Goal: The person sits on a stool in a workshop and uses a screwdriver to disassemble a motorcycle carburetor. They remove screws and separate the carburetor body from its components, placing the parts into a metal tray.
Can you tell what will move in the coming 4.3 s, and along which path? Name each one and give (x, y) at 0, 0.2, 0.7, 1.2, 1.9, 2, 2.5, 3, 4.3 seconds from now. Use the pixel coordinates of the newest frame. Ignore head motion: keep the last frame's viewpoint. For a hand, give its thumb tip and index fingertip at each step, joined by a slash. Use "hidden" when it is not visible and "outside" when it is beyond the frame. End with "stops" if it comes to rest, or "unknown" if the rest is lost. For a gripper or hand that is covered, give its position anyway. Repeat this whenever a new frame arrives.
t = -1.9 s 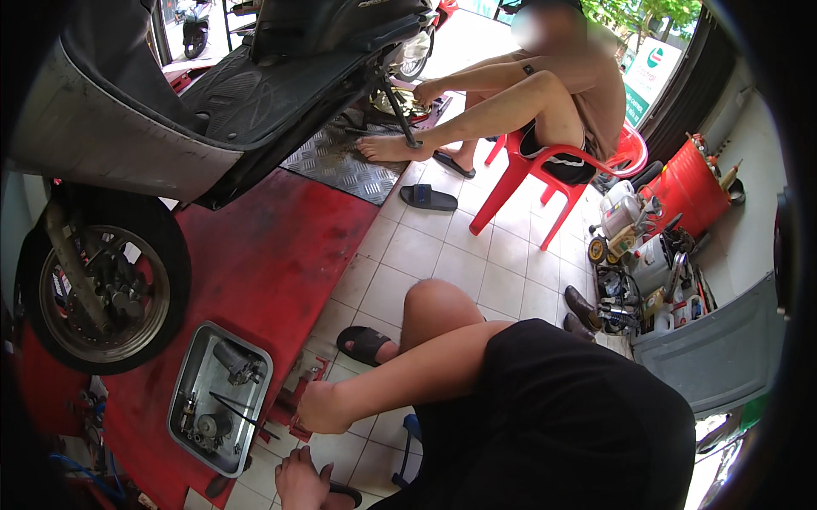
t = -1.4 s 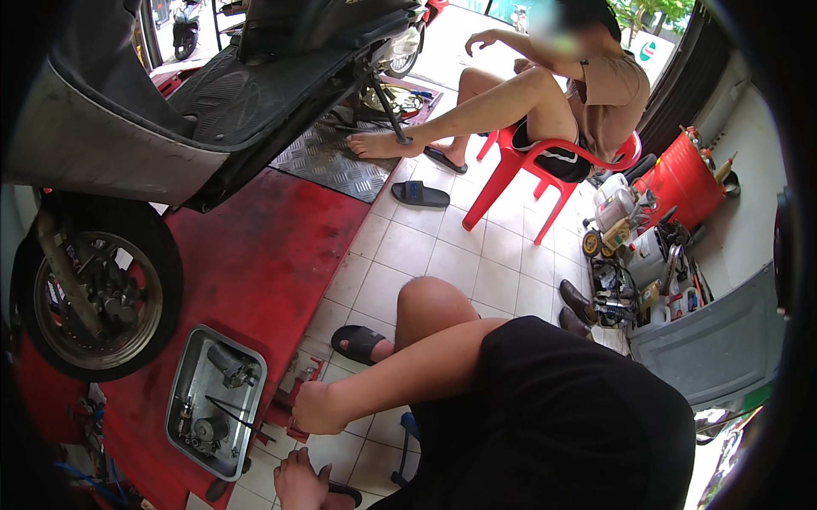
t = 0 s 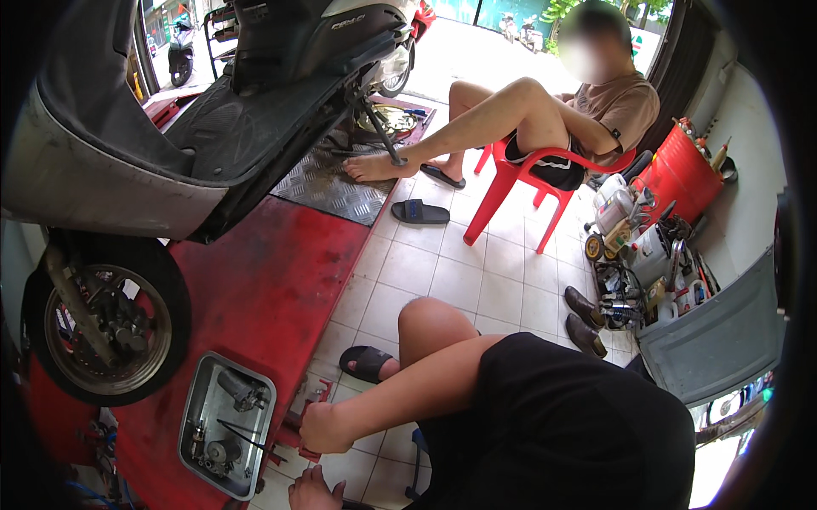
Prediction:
left hand: (340, 483)/(316, 466) (340, 483)/(317, 467) (342, 484)/(318, 468) (350, 482)/(326, 467) (350, 482)/(327, 471) (349, 482)/(326, 471) (351, 482)/(326, 469) (357, 483)/(331, 465) (361, 480)/(340, 470)
right hand: (342, 440)/(329, 435) (340, 439)/(329, 435) (344, 437)/(331, 433) (353, 439)/(340, 425) (353, 440)/(338, 427) (354, 441)/(337, 427) (308, 462)/(309, 442) (288, 468)/(304, 468) (283, 468)/(296, 472)

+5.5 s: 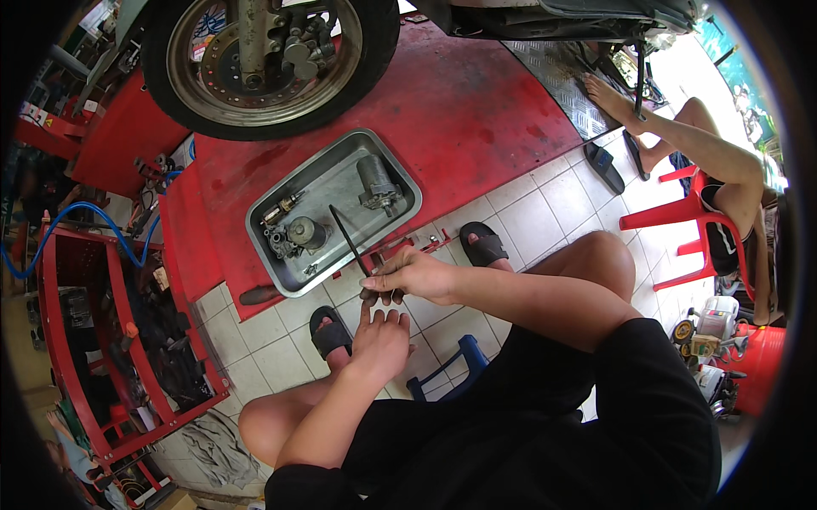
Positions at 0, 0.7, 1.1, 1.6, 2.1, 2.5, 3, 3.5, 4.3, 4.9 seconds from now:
long black screwdriver: (356, 255) (360, 251) (359, 248) (348, 254) (353, 262) (352, 258) (356, 247) (365, 238) (366, 221) (360, 219)
right hand: (365, 285)/(368, 296) (366, 280)/(370, 294) (369, 274)/(368, 291) (368, 292)/(366, 305) (367, 280)/(367, 302) (367, 277)/(367, 298) (368, 269)/(365, 287) (373, 251)/(367, 268) (380, 234)/(371, 251) (375, 236)/(367, 253)

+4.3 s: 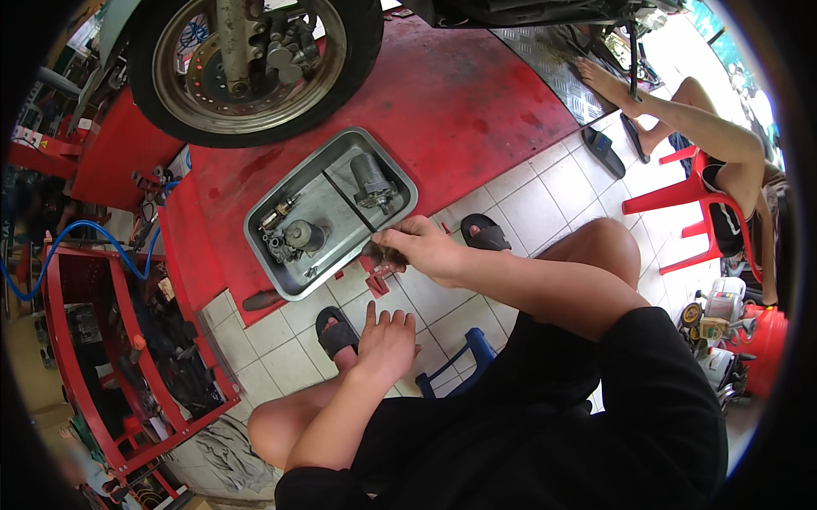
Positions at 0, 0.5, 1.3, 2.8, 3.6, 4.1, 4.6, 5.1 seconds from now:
long black screwdriver: (364, 221) (357, 218) (364, 242) (354, 256) (355, 252) (368, 246) (361, 255) (358, 257)
right hand: (377, 233)/(369, 251) (372, 236)/(365, 253) (376, 253)/(373, 269) (375, 274)/(372, 291) (376, 269)/(377, 289) (377, 260)/(373, 280) (375, 272)/(370, 291) (374, 275)/(372, 295)

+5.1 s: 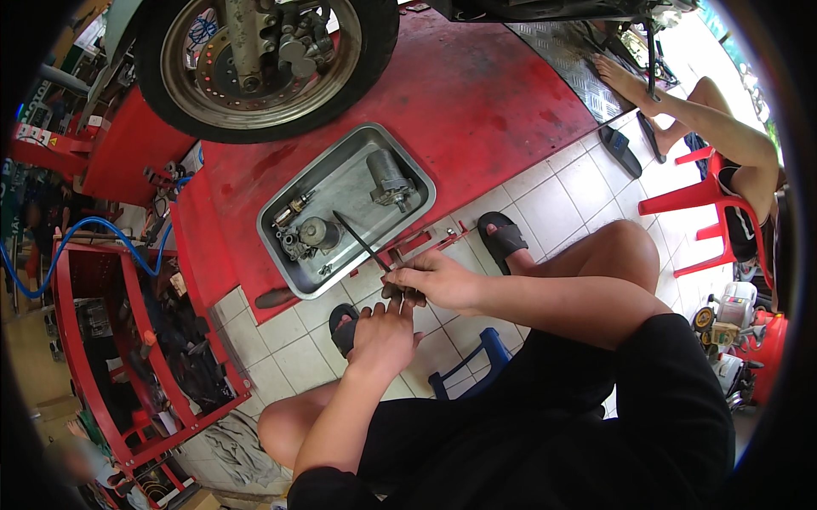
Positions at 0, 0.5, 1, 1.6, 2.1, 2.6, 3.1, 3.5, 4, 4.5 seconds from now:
long black screwdriver: (374, 256) (371, 238) (374, 248) (367, 242) (361, 236) (366, 241) (367, 243) (372, 245) stops
right hand: (390, 275)/(388, 295) (391, 266)/(388, 285) (406, 265)/(403, 282) (405, 255)/(396, 267) (377, 257)/(372, 272) (373, 256)/(374, 277) (375, 259)/(372, 280) (381, 261)/(376, 275) (402, 263)/(401, 283) (398, 270)/(397, 284)

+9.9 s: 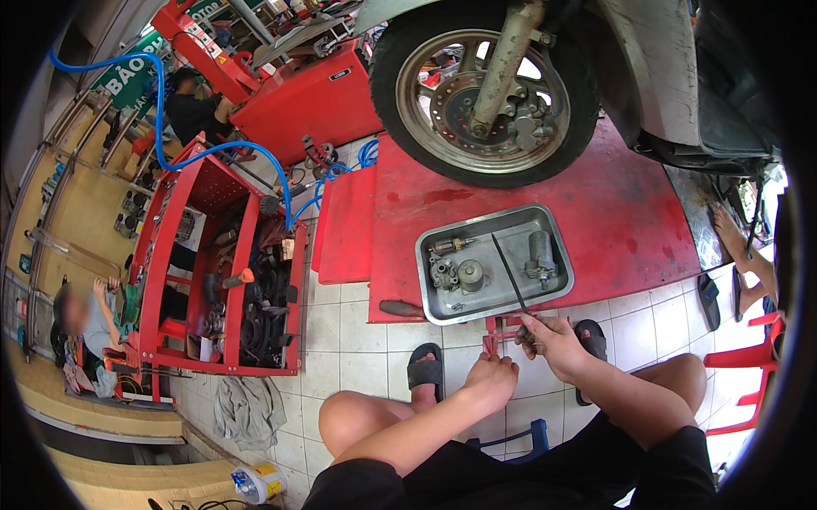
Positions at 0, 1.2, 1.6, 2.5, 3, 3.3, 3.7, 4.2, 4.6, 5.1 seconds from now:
long black screwdriver: (516, 288) (515, 301) (508, 301) (496, 301) stops
right hand: (528, 316)/(520, 335) (523, 324)/(517, 343) (504, 327)/(499, 343) (485, 347)/(483, 346) (494, 338)/(497, 341) stops

